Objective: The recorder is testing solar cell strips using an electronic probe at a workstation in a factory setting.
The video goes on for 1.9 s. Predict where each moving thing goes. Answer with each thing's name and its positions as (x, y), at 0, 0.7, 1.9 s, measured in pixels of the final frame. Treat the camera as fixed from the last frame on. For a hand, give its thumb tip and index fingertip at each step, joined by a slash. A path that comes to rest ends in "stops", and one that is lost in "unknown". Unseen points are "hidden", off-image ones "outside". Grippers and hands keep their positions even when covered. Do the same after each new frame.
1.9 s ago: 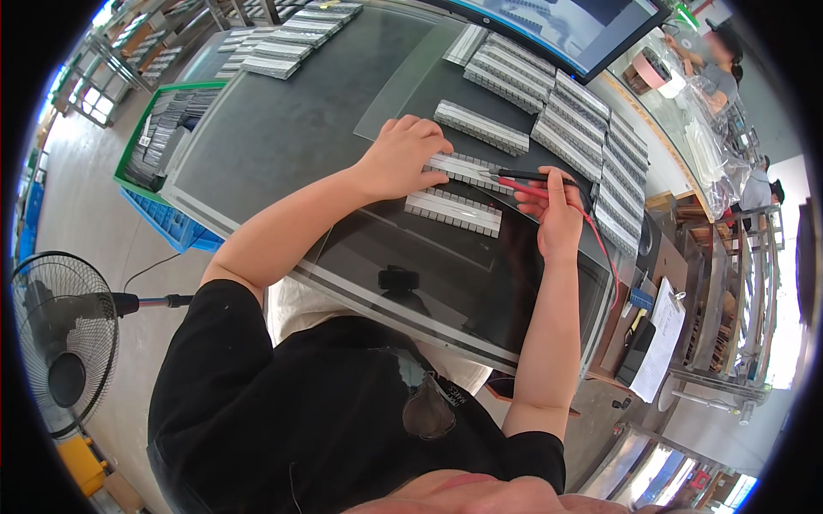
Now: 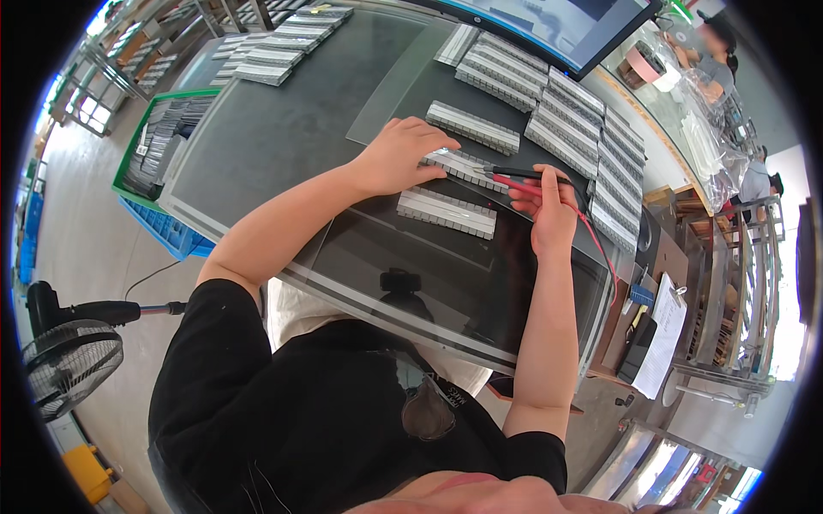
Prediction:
silver solar cell strip: (465, 168) (448, 212) (448, 212)
silver solar cell strip: (473, 127) (473, 127) (471, 145)
left hand: (440, 173)/(454, 147) (444, 172)/(455, 144) (448, 150)/(465, 125)

